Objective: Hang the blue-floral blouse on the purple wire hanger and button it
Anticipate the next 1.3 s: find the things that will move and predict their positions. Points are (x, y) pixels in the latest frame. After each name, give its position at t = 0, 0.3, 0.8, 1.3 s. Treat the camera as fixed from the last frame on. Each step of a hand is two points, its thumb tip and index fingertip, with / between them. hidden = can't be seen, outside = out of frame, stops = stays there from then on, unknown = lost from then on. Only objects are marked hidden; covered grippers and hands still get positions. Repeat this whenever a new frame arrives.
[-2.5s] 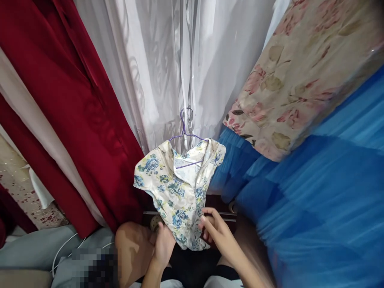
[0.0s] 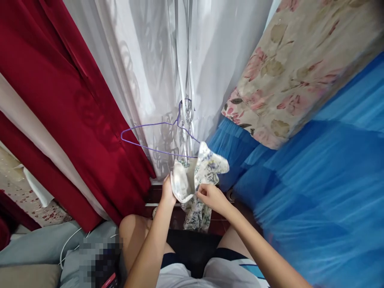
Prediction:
blue-floral blouse: (199, 182) (204, 202) (229, 206) (215, 179)
purple wire hanger: (171, 138) (171, 138) (171, 138) (181, 138)
right hand: (197, 192)/(200, 196) (196, 197)/(192, 192) (242, 187)/(248, 193) (219, 130)/(221, 133)

